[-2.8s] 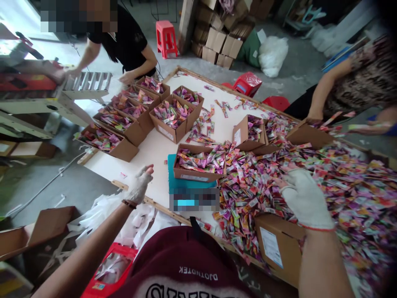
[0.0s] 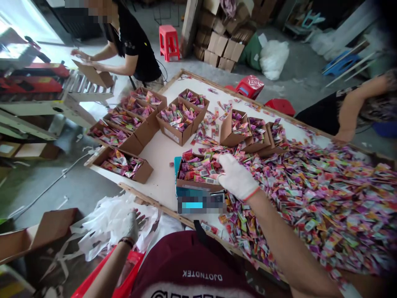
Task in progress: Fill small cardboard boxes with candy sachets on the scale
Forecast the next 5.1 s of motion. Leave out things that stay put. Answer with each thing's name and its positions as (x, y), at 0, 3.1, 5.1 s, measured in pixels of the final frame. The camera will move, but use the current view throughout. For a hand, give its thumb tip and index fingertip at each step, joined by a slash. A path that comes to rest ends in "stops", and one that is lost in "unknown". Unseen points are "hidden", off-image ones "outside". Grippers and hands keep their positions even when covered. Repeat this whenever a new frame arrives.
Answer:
small cardboard box of candy sachets: (235, 128) (235, 128) (209, 161)
left hand: (134, 208)/(137, 209) (123, 168)/(116, 169) unknown

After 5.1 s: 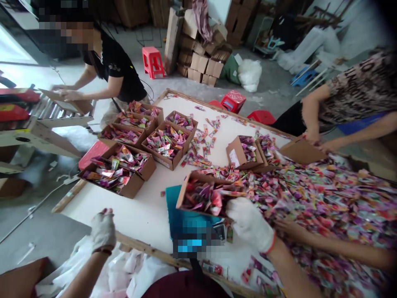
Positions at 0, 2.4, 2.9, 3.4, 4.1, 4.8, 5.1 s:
small cardboard box of candy sachets: (207, 197) hidden (99, 191) (95, 197) stops
small cardboard box of candy sachets: (244, 153) (224, 141) (223, 159) (211, 202) (216, 200) (203, 203) (201, 199)
right hand: (229, 215)/(225, 216) (218, 143)/(221, 144) (241, 174)/(237, 170) (234, 218)/(226, 210) (243, 202)/(236, 187) (228, 194)/(228, 174) (252, 198)/(250, 184)

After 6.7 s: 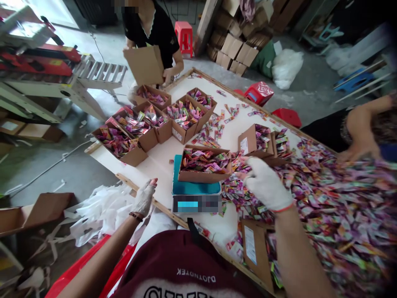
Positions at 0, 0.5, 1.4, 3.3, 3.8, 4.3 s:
small cardboard box of candy sachets: (205, 165) (205, 165) (205, 165) (200, 171) (163, 164) (133, 159)
small cardboard box of candy sachets: (256, 142) (256, 142) (256, 142) hidden (250, 146) (206, 171)
left hand: (156, 180)/(158, 179) (158, 181)/(160, 181) (173, 159)/(175, 160) (179, 165)/(180, 164) unknown
right hand: (239, 172)/(241, 158) (235, 163)/(233, 166) (277, 171)/(279, 166) unknown

